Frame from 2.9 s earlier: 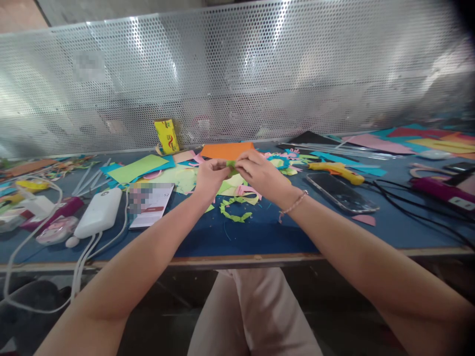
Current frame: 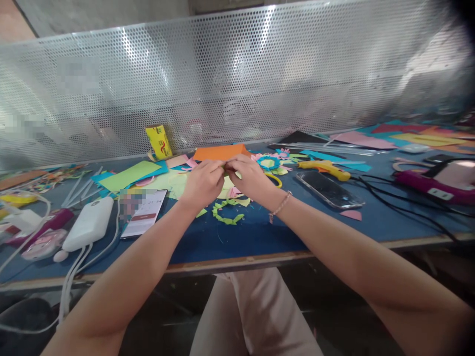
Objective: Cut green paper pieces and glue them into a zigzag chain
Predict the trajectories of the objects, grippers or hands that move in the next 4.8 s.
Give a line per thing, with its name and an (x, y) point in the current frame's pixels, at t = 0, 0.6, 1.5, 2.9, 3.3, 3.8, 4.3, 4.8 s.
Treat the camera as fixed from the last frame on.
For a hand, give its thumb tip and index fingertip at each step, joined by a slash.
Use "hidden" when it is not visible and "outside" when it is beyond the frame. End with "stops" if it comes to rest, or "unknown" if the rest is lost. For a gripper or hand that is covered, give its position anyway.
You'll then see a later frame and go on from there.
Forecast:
left hand: (221, 173)/(227, 175) (219, 170)/(223, 173) (219, 177)/(226, 168) (229, 169)/(223, 163) (231, 168)/(227, 163) (227, 165)/(225, 167) (224, 166)/(222, 167) (224, 166)/(222, 166)
right hand: (230, 170)/(224, 174) (231, 169)/(224, 173) (230, 170)/(228, 171) (232, 167)/(228, 164) (234, 164)/(230, 166) (233, 165)/(230, 164) (232, 165)/(228, 165) (234, 165)/(225, 166)

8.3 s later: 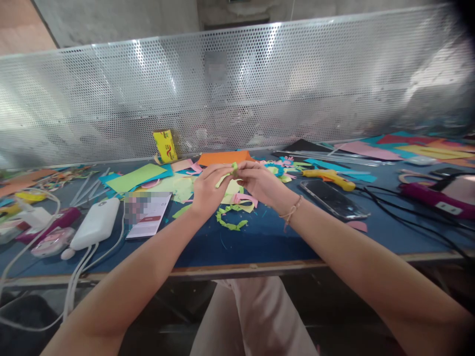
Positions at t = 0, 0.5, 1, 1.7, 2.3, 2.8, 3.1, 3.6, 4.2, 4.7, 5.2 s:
left hand: (231, 174)/(237, 170) (233, 175)/(237, 174) (231, 173)/(227, 168) (233, 175)/(229, 168) (232, 173)/(229, 170) (234, 175)/(227, 165) (230, 169)/(226, 166) (231, 171)/(226, 169) (228, 170)/(226, 170) (227, 171)/(228, 171) (227, 171)/(230, 172)
right hand: (236, 174)/(239, 171) (236, 175)/(239, 170) (232, 175)/(232, 169) (236, 172)/(233, 171) (235, 173)/(238, 171) (237, 169)/(237, 162) (236, 170)/(235, 162) (234, 170)/(234, 165) (231, 169)/(234, 166) stops

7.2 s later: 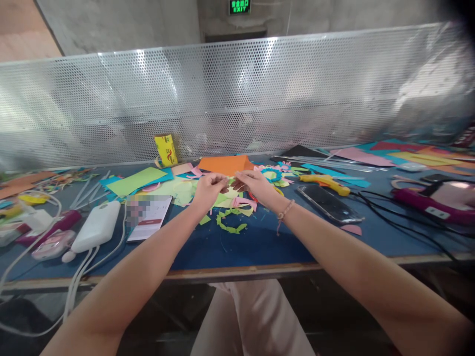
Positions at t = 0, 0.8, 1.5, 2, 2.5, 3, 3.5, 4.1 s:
right hand: (231, 174)/(234, 185) (230, 177)/(235, 188) (233, 182)/(231, 181) (233, 181)/(228, 177) (234, 179)/(227, 178) (234, 180)/(231, 182) (237, 182)/(229, 185) (238, 182)/(230, 184)

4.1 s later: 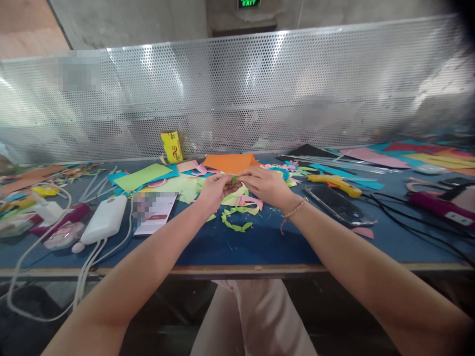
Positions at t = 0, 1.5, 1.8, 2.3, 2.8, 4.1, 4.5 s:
right hand: (245, 180)/(237, 182) (235, 178)/(239, 183) (235, 181)/(241, 185) (236, 184)/(236, 174) (238, 180)/(235, 177) (241, 170)/(243, 176) (242, 170)/(243, 174)

